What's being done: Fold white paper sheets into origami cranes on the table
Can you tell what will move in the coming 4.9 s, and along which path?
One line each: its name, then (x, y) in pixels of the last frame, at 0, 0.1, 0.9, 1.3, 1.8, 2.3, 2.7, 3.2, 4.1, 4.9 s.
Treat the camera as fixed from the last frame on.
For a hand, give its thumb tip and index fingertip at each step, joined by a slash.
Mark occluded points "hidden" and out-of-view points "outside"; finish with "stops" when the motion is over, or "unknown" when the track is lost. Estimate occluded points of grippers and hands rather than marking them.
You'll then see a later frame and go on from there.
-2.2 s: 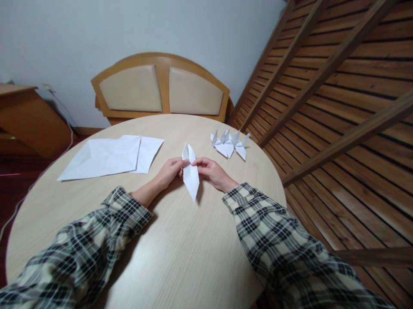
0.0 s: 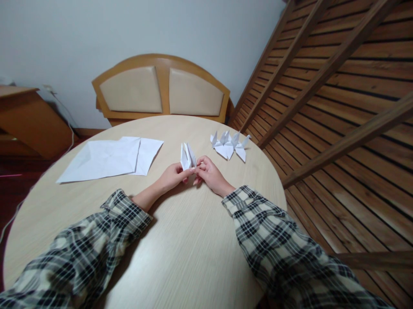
partly folded white origami crane: (188, 159) (188, 158) (191, 161) (193, 167) (192, 172) (194, 176) (195, 176) (195, 177) (189, 156) (190, 157)
left hand: (195, 170)/(191, 178) (193, 168)/(188, 179) (192, 167)/(187, 179) (193, 174)/(186, 185) (192, 168)/(190, 180) (195, 172)/(190, 183) (198, 179)/(196, 186) (199, 184)/(195, 186) (189, 162)/(188, 170) (187, 161)/(188, 166)
right hand: (192, 168)/(198, 166) (192, 168)/(198, 165) (191, 165)/(194, 163) (190, 166)/(191, 173) (193, 164)/(191, 175) (191, 164)/(193, 172) stops

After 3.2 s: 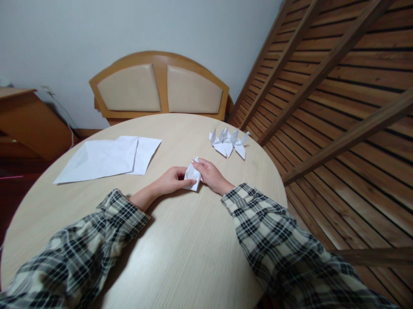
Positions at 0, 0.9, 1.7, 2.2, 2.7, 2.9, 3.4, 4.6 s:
partly folded white origami crane: (193, 175) (187, 154) stops
left hand: (197, 183)/(193, 185) (187, 160)/(186, 168) (185, 159)/(186, 164) (186, 160)/(185, 166) (191, 165)/(189, 167) (190, 165)/(190, 166) (190, 165)/(191, 166) (189, 166)/(187, 160)
right hand: (190, 161)/(193, 170) (189, 165)/(192, 168) (189, 168)/(191, 169) (188, 168)/(191, 168) (190, 165)/(193, 164) (192, 162)/(193, 165) (191, 164)/(191, 158) (188, 164)/(195, 166)

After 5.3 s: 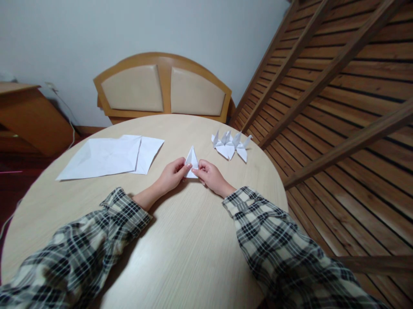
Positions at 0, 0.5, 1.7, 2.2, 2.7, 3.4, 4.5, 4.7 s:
partly folded white origami crane: (192, 163) (193, 168) (193, 177) (194, 177) (194, 179) (195, 178) (194, 160) (193, 159)
left hand: (192, 166)/(186, 172) (193, 169)/(189, 174) (194, 175)/(195, 180) (197, 178)/(197, 181) (196, 181)/(197, 182) (197, 179)/(196, 182) (194, 169)/(192, 176) (194, 168)/(193, 174)
right hand: (191, 169)/(199, 173) (192, 167)/(194, 175) (189, 170)/(193, 178) (193, 165)/(195, 176) (195, 162)/(199, 174) (200, 158)/(201, 170) (194, 162)/(196, 172) (193, 164)/(195, 173)

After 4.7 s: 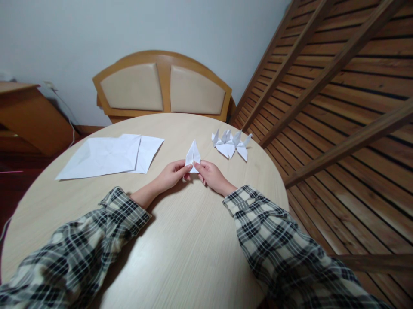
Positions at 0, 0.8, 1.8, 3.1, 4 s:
right hand: (193, 162)/(195, 172) (192, 164)/(195, 173) (195, 165)/(196, 157) (194, 166)/(190, 165) (196, 167)/(192, 168)

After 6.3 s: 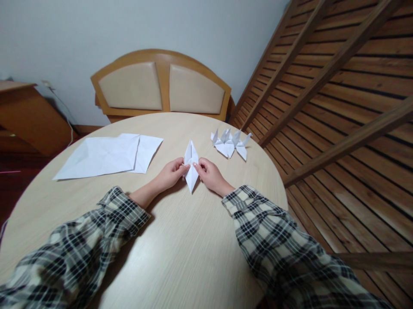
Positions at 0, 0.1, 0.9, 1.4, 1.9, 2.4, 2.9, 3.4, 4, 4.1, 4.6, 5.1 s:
left hand: (192, 167)/(190, 169) (191, 166)/(190, 168) (194, 167)/(191, 170) (190, 164)/(188, 168) (192, 165)/(190, 168) (189, 163)/(182, 160) (189, 163)/(187, 164) (186, 156)/(188, 165) (192, 166)/(192, 165) stops
right hand: (192, 164)/(198, 171) (193, 163)/(198, 171) (192, 165)/(191, 166) (193, 161)/(198, 170) (195, 161)/(200, 170) (195, 160)/(197, 166) (194, 162)/(192, 163) (192, 165)/(189, 162) (192, 166)/(198, 159) (193, 166)/(198, 159) (192, 166)/(195, 157) (192, 167)/(195, 156)

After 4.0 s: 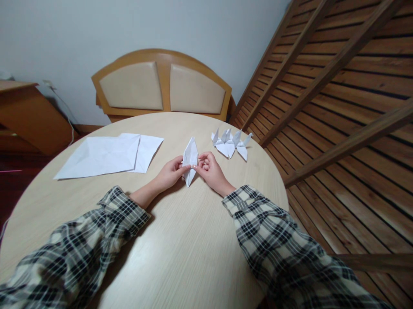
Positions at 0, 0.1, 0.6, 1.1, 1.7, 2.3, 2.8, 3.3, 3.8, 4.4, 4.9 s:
right hand: (192, 166)/(198, 160) (193, 166)/(198, 159) (193, 167)/(196, 157) (193, 167)/(195, 156) (191, 167)/(190, 164) (194, 167)/(187, 164) (197, 167)/(188, 165) (197, 167)/(188, 167) (197, 160)/(198, 157) (195, 161)/(199, 169) (196, 161)/(200, 169)

